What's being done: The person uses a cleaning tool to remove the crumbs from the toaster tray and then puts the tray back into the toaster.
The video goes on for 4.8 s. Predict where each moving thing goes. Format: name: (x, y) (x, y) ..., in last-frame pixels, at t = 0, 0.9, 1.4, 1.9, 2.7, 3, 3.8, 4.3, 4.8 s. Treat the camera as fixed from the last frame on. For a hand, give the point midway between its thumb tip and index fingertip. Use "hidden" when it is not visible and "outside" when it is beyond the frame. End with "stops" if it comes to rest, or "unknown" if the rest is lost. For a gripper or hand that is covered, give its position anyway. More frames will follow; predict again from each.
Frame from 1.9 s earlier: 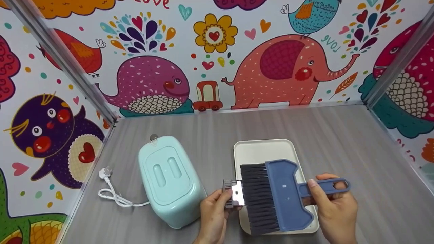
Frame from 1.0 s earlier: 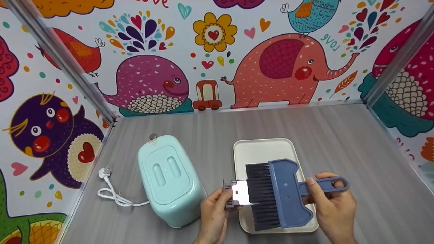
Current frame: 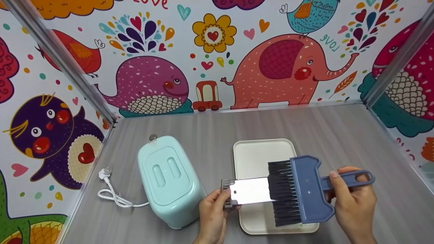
blue hand brush with black bristles: (309, 190) (321, 187) (322, 189) (323, 192) (315, 187) (299, 193) (285, 201) (290, 199) (297, 196)
metal toaster crumb tray with gray handle: (252, 190) (252, 190) (252, 187) (252, 185) (253, 188) (250, 192) (240, 195) (244, 194) (251, 192)
right hand: (335, 174) (346, 171) (348, 173) (349, 174) (347, 174) (330, 179) (310, 185) (315, 185) (324, 181)

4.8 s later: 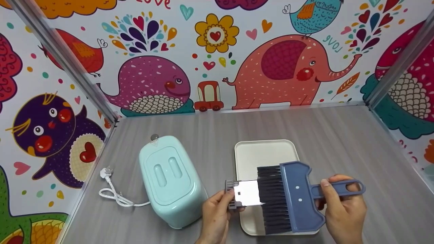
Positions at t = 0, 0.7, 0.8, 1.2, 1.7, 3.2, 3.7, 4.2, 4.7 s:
blue hand brush with black bristles: (299, 197) (309, 194) (311, 194) (319, 191) (324, 190) (327, 195) (300, 195) (287, 197) (282, 199)
metal toaster crumb tray with gray handle: (252, 192) (255, 192) (255, 192) (254, 191) (254, 190) (253, 188) (249, 191) (241, 194) (238, 195)
right hand: (326, 182) (336, 179) (339, 178) (346, 175) (351, 173) (357, 177) (333, 180) (313, 182) (308, 184)

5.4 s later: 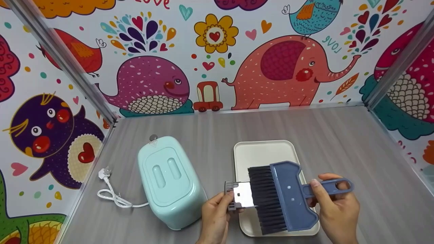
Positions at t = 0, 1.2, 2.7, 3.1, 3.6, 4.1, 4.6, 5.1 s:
blue hand brush with black bristles: (291, 197) (317, 191) (327, 199) (320, 194) (296, 193) (287, 195) (283, 196) (292, 194)
metal toaster crumb tray with gray handle: (245, 195) (255, 192) (254, 189) (255, 190) (246, 194) (241, 195) (239, 195) (246, 195)
right hand: (315, 182) (341, 174) (347, 176) (349, 177) (325, 181) (313, 185) (307, 185) (317, 181)

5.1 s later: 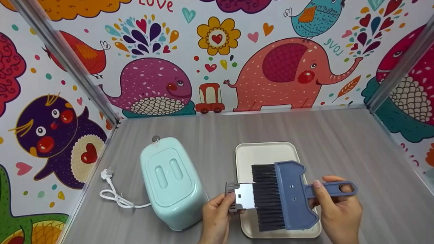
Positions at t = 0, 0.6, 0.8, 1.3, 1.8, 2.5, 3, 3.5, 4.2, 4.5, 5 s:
blue hand brush with black bristles: (294, 196) (306, 193) (310, 192) (324, 190) (326, 195) (330, 194) (327, 187) (341, 185) (353, 177) (353, 176) (357, 180)
metal toaster crumb tray with gray handle: (248, 196) (256, 195) (256, 194) (255, 193) stops
right hand: (319, 183) (331, 178) (336, 177) (350, 174) (350, 175) (352, 176) (350, 177) (359, 185) (369, 193) (369, 196) (365, 201)

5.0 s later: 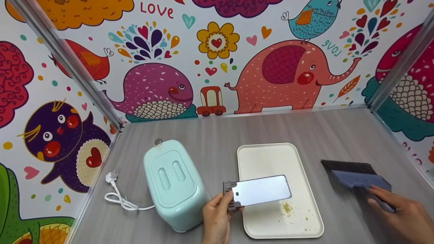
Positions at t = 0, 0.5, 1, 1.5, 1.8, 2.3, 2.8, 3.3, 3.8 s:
left hand: (234, 193) (234, 193) (234, 194) (237, 194) (239, 195) (239, 197) (244, 202) (253, 206) (258, 209)
right hand: (367, 200) (367, 215) (366, 217) (347, 200) (325, 195) (286, 200) (273, 203) (265, 210) (263, 212)

